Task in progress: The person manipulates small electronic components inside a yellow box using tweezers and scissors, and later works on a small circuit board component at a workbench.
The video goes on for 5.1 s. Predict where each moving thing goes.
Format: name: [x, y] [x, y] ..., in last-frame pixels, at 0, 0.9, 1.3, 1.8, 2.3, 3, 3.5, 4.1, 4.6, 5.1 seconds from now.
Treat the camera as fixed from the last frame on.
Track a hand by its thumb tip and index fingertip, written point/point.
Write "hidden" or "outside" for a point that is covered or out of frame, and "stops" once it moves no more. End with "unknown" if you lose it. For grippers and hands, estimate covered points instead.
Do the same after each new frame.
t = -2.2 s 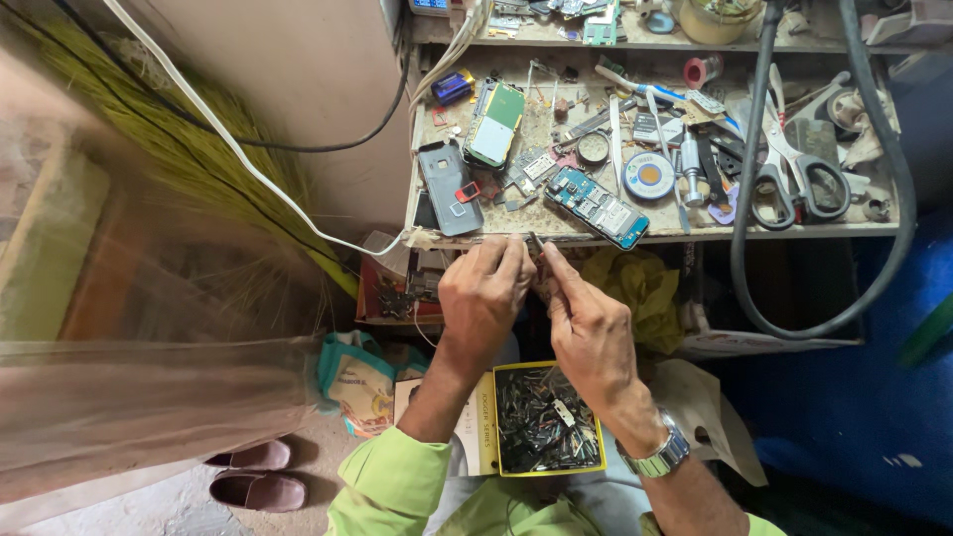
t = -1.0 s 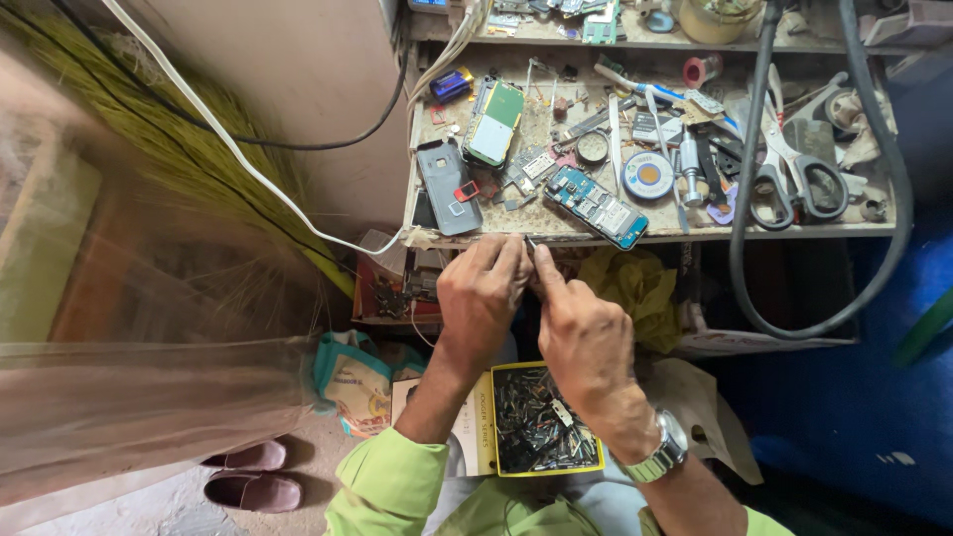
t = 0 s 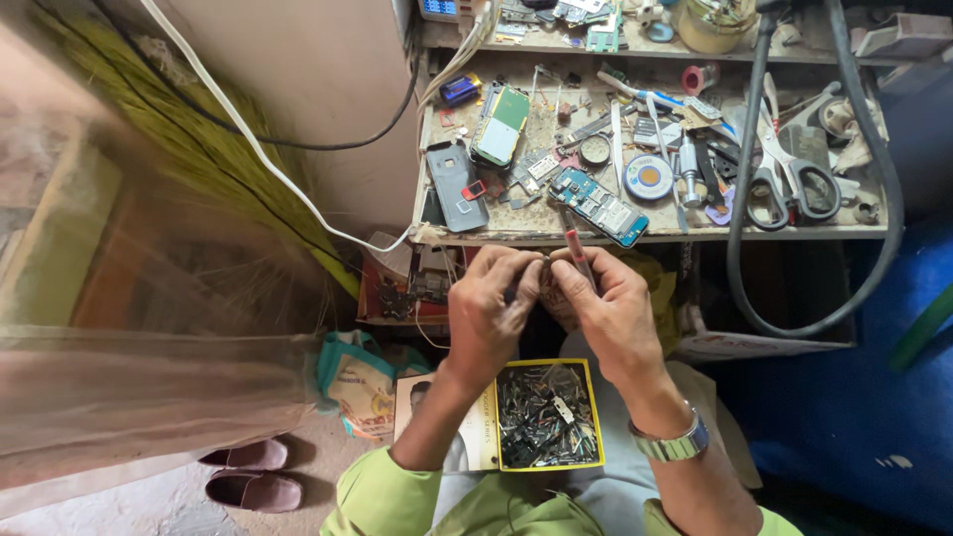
red and silver utility knife: [575, 246] [574, 256] [575, 256] [576, 251] [571, 252] [579, 247] [565, 241] [553, 242] stops
tiny wired electronic component: [543, 259] [547, 282] [543, 281] [546, 278] [550, 274] [552, 268] [538, 235] stops
left hand: [538, 267]/[536, 254] [538, 294]/[535, 278] [541, 294]/[538, 279] [540, 290]/[535, 270] [541, 288]/[541, 264] [544, 281]/[547, 265] [530, 239]/[530, 221] stops
right hand: [560, 270]/[552, 265] [559, 282]/[546, 278] [561, 283]/[543, 278] [563, 278]/[546, 279] [566, 277]/[552, 292] [565, 268]/[553, 288] [573, 264]/[573, 229] [563, 269]/[558, 238] [560, 275]/[555, 240] [556, 289]/[552, 245]

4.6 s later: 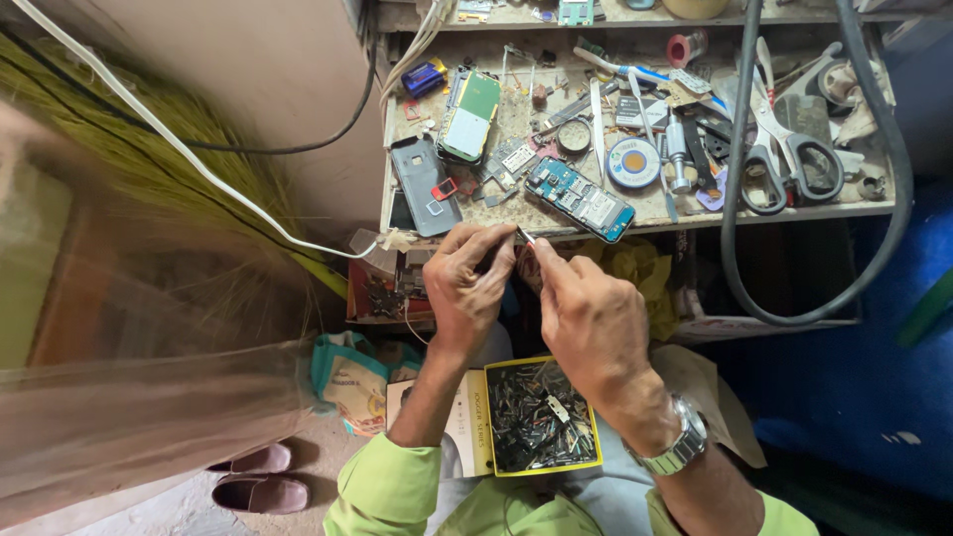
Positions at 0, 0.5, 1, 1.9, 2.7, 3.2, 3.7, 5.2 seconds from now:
red and silver utility knife: [532, 243] [528, 245] [532, 241] [526, 249] [557, 225] [553, 238] [534, 240] [532, 241]
tiny wired electronic component: [517, 229] [516, 231] [515, 231] [514, 233] [532, 257] [531, 259] [517, 230] [516, 228]
left hand: [509, 242]/[509, 224] [510, 239]/[506, 225] [505, 240]/[504, 224] [507, 239]/[506, 226] [522, 275]/[521, 253] [520, 266]/[522, 247] [510, 238]/[506, 225] [507, 234]/[505, 221]
right hand: [543, 277]/[535, 240] [541, 291]/[533, 246] [544, 288]/[539, 243] [546, 292]/[531, 249] [547, 259]/[533, 266] [548, 268]/[532, 265] [551, 282]/[545, 235] [545, 296]/[542, 242]

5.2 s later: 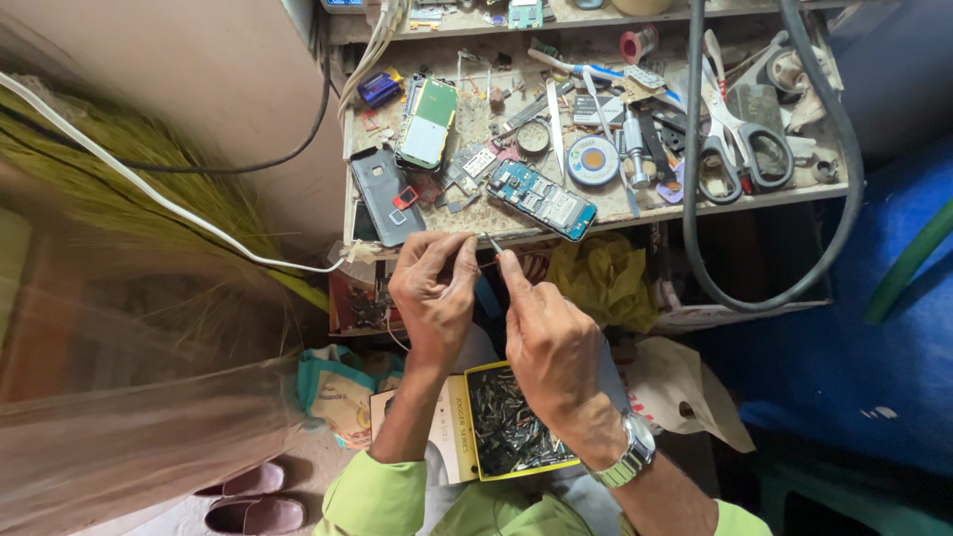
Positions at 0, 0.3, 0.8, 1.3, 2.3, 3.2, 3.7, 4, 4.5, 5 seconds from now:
red and silver utility knife: [497, 249] [489, 251] [491, 253] [501, 247] [486, 250] [532, 250] [532, 256] [537, 256] [538, 252] [532, 263]
tiny wired electronic component: [481, 237] [481, 238] [482, 239] [483, 238] [480, 238] [500, 274] [501, 292] stops
left hand: [472, 243]/[470, 231] [471, 244]/[471, 233] [474, 244]/[474, 232] [473, 242]/[470, 232] [472, 241]/[469, 233] [487, 281]/[491, 270] [489, 301]/[493, 289] [492, 304]/[495, 290] [501, 307]/[500, 289] [493, 306]/[494, 288]
right hand: [516, 303]/[506, 249] [508, 307]/[500, 252] [507, 308]/[499, 255] [513, 300]/[505, 247] [508, 304]/[493, 251] [522, 286]/[511, 280] [519, 298]/[511, 301] [521, 296]/[513, 296] [523, 292]/[517, 294] [517, 298]/[507, 295]

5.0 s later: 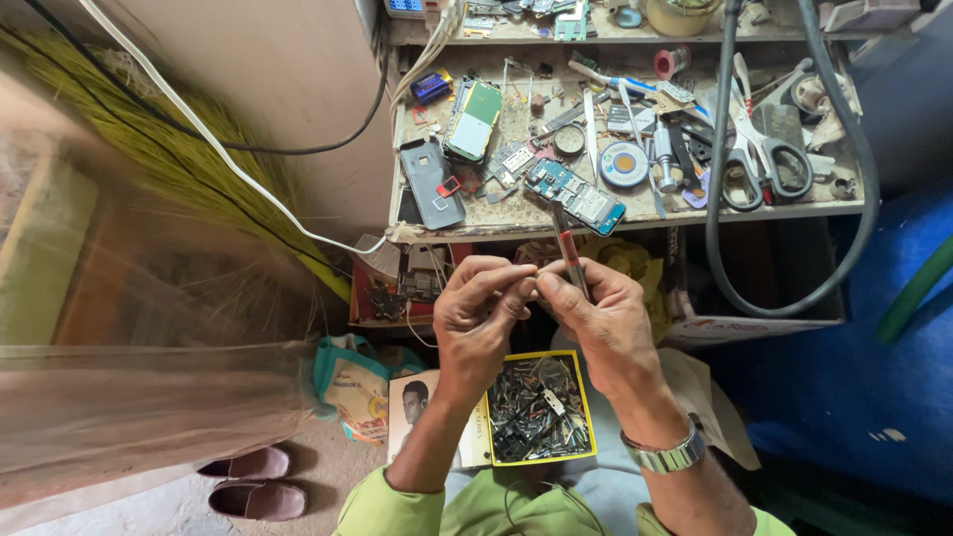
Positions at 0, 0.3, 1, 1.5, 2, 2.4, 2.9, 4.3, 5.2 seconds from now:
red and silver utility knife: [569, 250] [565, 251] [555, 290] [569, 279] [561, 284] [560, 279] [562, 252] [543, 233] [542, 236]
tiny wired electronic component: [538, 274] [540, 276] [530, 298] [536, 307] [536, 306] [536, 301] [523, 245] [522, 216] [524, 218]
left hand: [528, 287]/[531, 270] [529, 288]/[533, 272] [521, 301]/[528, 303] [524, 306]/[534, 314] [532, 318]/[531, 296] [530, 311]/[530, 299] [515, 253]/[515, 243] [520, 225]/[516, 215] [514, 229]/[515, 217]
right hand: [551, 282]/[541, 279] [554, 281]/[543, 282] [538, 316]/[536, 294] [539, 316]/[545, 306] [542, 314]/[546, 304] [541, 309]/[546, 297] [570, 272]/[568, 243] [550, 261]/[551, 233] [549, 266]/[550, 234]

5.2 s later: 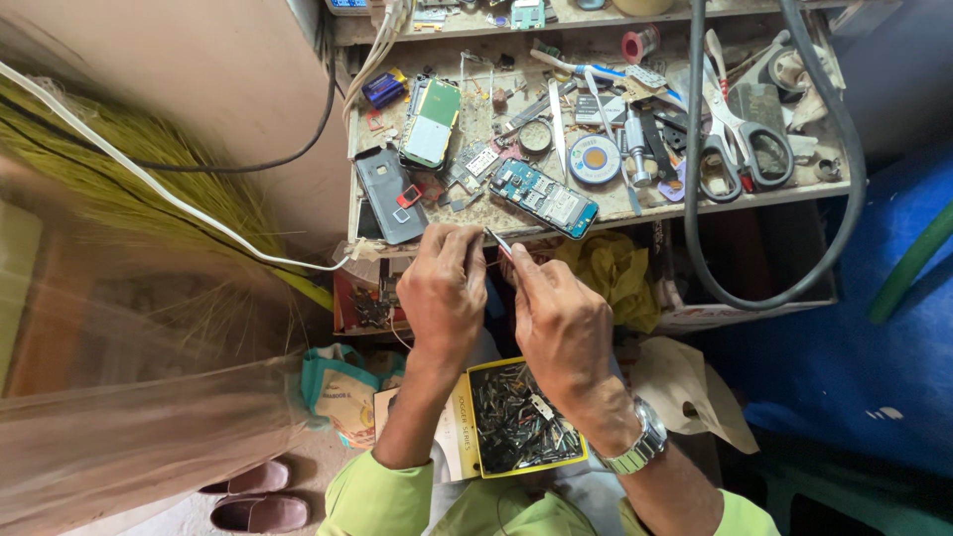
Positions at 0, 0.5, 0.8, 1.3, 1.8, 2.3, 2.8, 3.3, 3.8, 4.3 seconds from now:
red and silver utility knife: [505, 249] [503, 244] [533, 242] [538, 255] [536, 276] [605, 184] [594, 112] [607, 172] stops
tiny wired electronic component: [487, 229] [485, 231] [496, 250] [511, 290] [512, 303] [505, 344] [467, 402] [511, 418] [523, 423] [555, 414]
left hand: [478, 241]/[477, 229] [479, 239]/[474, 226] [490, 264]/[487, 252] [508, 310]/[504, 290] [507, 315]/[504, 302] [495, 351]/[494, 346] [470, 404]/[464, 403] [504, 423]/[501, 415] [512, 439]/[504, 417] [517, 444]/[509, 439]
right hand: [517, 278]/[515, 245] [523, 279]/[514, 243] [523, 263]/[520, 252] [533, 288]/[521, 286] [530, 302]/[517, 289] [621, 211]/[622, 195] [609, 132]/[615, 117] [517, 434]/[514, 414] [537, 430]/[535, 416] [566, 424]/[560, 411]

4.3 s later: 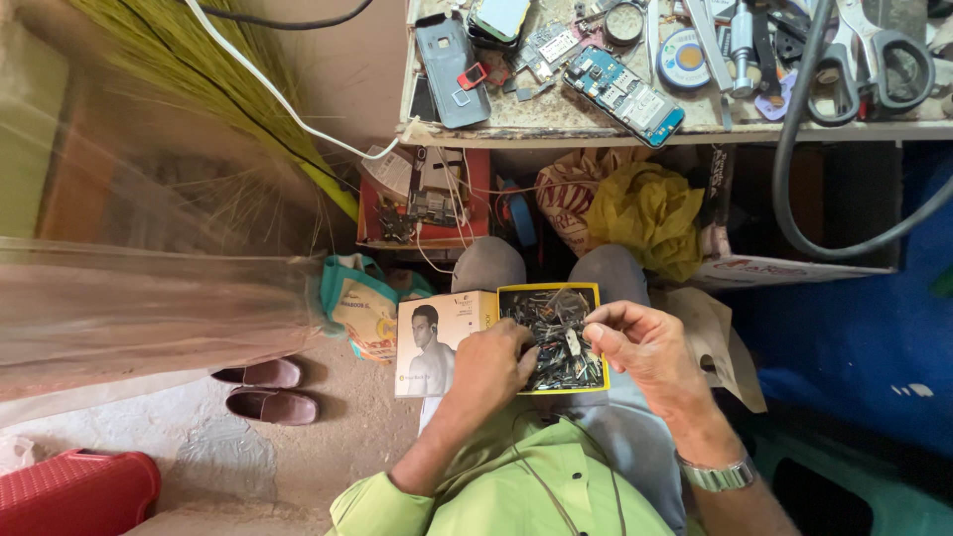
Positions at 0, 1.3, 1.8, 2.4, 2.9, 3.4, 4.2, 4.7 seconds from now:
tiny wired electronic component: [582, 325] [573, 337] [572, 336] [570, 333] [571, 331] [572, 331] [570, 340] [566, 344]
left hand: [536, 351]/[527, 346] [554, 341]/[550, 333] [552, 339]/[549, 334] [551, 337]/[549, 336] [550, 336]/[553, 343] [555, 339]/[553, 338] [554, 344]/[550, 339] [551, 348]/[548, 340]
right hand: [592, 334]/[587, 323] [587, 347]/[594, 337] [585, 344]/[591, 336] [588, 344]/[576, 333] [601, 337]/[581, 331] [591, 339]/[584, 332] [584, 346]/[589, 335] [575, 357]/[583, 341]

